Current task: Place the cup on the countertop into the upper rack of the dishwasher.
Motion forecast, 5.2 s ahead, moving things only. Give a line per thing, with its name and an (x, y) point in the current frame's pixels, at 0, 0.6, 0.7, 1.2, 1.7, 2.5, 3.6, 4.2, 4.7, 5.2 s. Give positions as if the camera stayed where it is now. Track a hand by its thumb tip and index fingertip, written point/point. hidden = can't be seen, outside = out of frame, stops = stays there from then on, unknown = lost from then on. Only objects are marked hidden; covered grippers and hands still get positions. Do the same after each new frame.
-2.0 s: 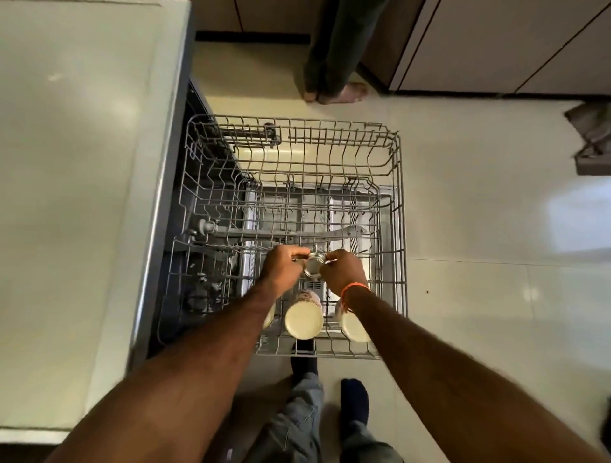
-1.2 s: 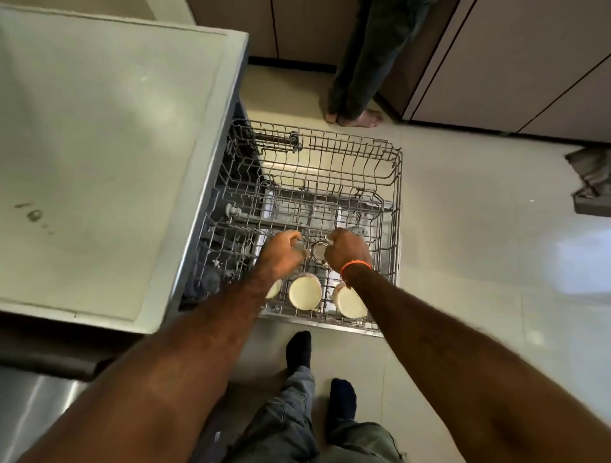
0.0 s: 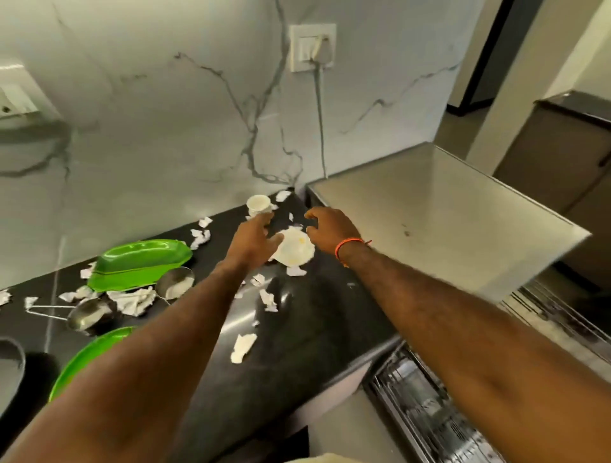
small white teacup: (259, 205) (257, 201) (256, 201) (286, 203) (450, 273) (533, 370) (506, 371) (493, 373) stops
left hand: (283, 238)/(272, 218) (263, 214)/(251, 199) (265, 214)/(252, 200) (295, 213)/(279, 202) (451, 267)/(425, 264) (526, 365)/(526, 353) (501, 364)/(497, 360) (489, 365)/(488, 360) (518, 356)/(513, 341) (504, 347)/(484, 316)
right hand: (310, 231)/(307, 218) (278, 212)/(277, 193) (277, 211)/(274, 193) (289, 222)/(294, 195) (442, 287)/(460, 265) (536, 382)/(540, 370) (510, 371)/(509, 375) (507, 381)/(507, 375) (547, 384)/(539, 371) (517, 347)/(506, 333)

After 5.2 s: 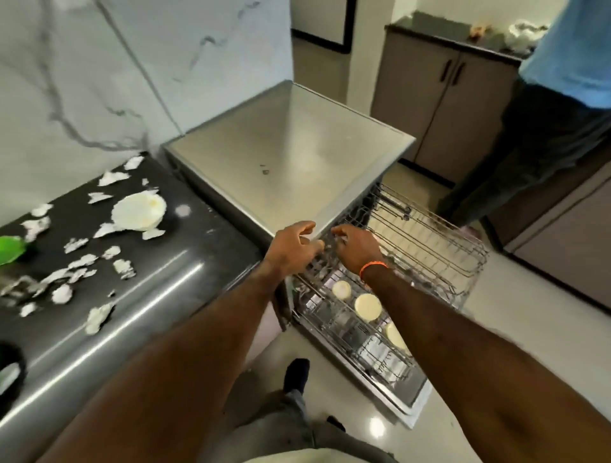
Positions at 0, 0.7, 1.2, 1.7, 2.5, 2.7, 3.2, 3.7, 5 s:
large steel measuring cup: (19, 286) (19, 286) (20, 281) (31, 266) (275, 189) (345, 199) (424, 232) (424, 253) hidden
left hand: (324, 243)/(313, 223) (69, 277)/(40, 263) outside (13, 292)/outside (275, 214)/(281, 196) (345, 224)/(353, 199) (428, 219)/(421, 211) (423, 245)/(417, 240) (409, 238)/(408, 221)
right hand: (339, 241)/(334, 233) (99, 262)/(84, 254) outside (4, 286)/outside (273, 231)/(285, 214) (336, 228)/(356, 203) (413, 239)/(440, 227) (419, 255)/(437, 246) (418, 245)/(422, 235)

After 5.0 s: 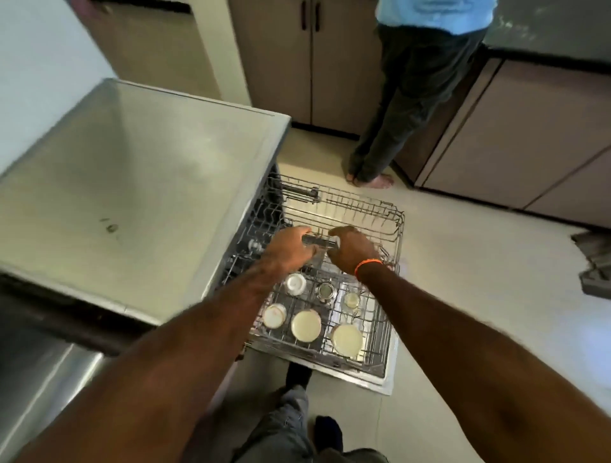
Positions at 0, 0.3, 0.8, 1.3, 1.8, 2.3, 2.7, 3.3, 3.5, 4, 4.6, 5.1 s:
small steel measuring cup: outside outside outside outside outside outside outside (178, 312) (242, 285) (297, 225) stops
left hand: (317, 249)/(310, 226) (227, 295)/(211, 270) outside outside outside outside outside (188, 369)/(180, 312) (244, 331)/(242, 278) (302, 239)/(293, 211) (298, 234)/(292, 223) (301, 227)/(289, 211)
right hand: (330, 251)/(330, 235) (241, 288)/(242, 254) outside outside outside outside outside (223, 313)/(205, 295) (277, 301)/(263, 288) (311, 242)/(310, 230) (312, 238)/(307, 230) (313, 237)/(310, 229)

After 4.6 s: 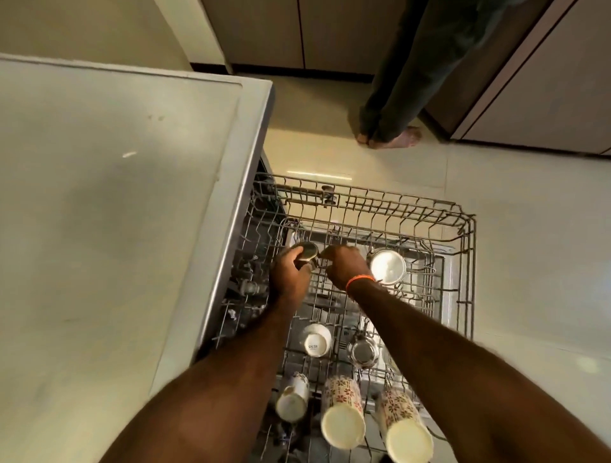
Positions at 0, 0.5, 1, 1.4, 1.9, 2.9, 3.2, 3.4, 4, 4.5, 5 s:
white scalloped bowl: outside outside outside outside outside outside outside outside outside (383, 262) (348, 228)
left hand: (310, 267)/(299, 248) (315, 271)/(292, 244) outside/(214, 419) outside unknown
right hand: (331, 267)/(322, 254) (335, 278)/(329, 263) (290, 437)/(272, 381) outside outside outside outside outside outside/(484, 441) (397, 301)/(405, 253) (350, 237)/(366, 222)

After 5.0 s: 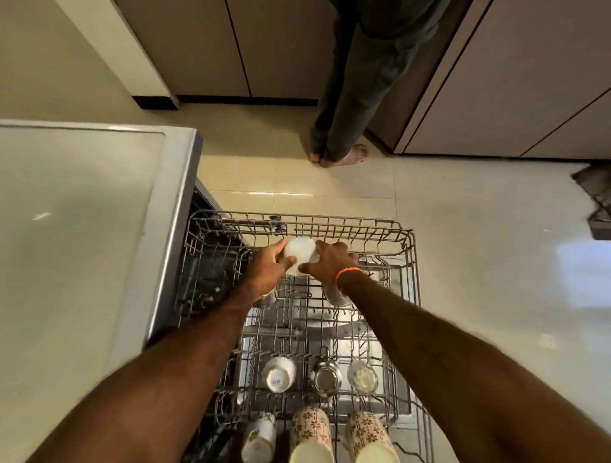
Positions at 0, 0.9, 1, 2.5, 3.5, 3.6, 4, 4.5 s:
left hand: (292, 261)/(282, 239) (302, 324)/(279, 286) (309, 370)/(277, 326) outside outside outside (484, 392)/(439, 392) (435, 395)/(412, 371)
right hand: (300, 265)/(315, 247) (300, 314)/(321, 282) (311, 350)/(327, 309) outside outside/(543, 446) (589, 427)/(518, 397) (462, 327)/(411, 325) (431, 308)/(418, 334)

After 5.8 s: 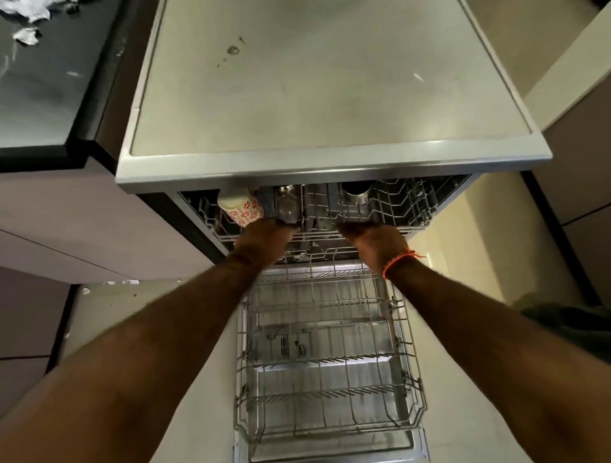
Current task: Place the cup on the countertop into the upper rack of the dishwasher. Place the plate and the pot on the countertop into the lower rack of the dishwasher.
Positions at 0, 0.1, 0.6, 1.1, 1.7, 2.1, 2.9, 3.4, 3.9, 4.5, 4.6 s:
left hand: (285, 235)/(295, 224) (285, 231)/(291, 221) (295, 255)/(293, 205) (274, 322)/(272, 294) outside outside outside outside outside outside outside
right hand: (359, 241)/(336, 223) (361, 228)/(334, 212) (350, 214)/(341, 200) (355, 296)/(341, 263) outside outside outside outside outside outside outside

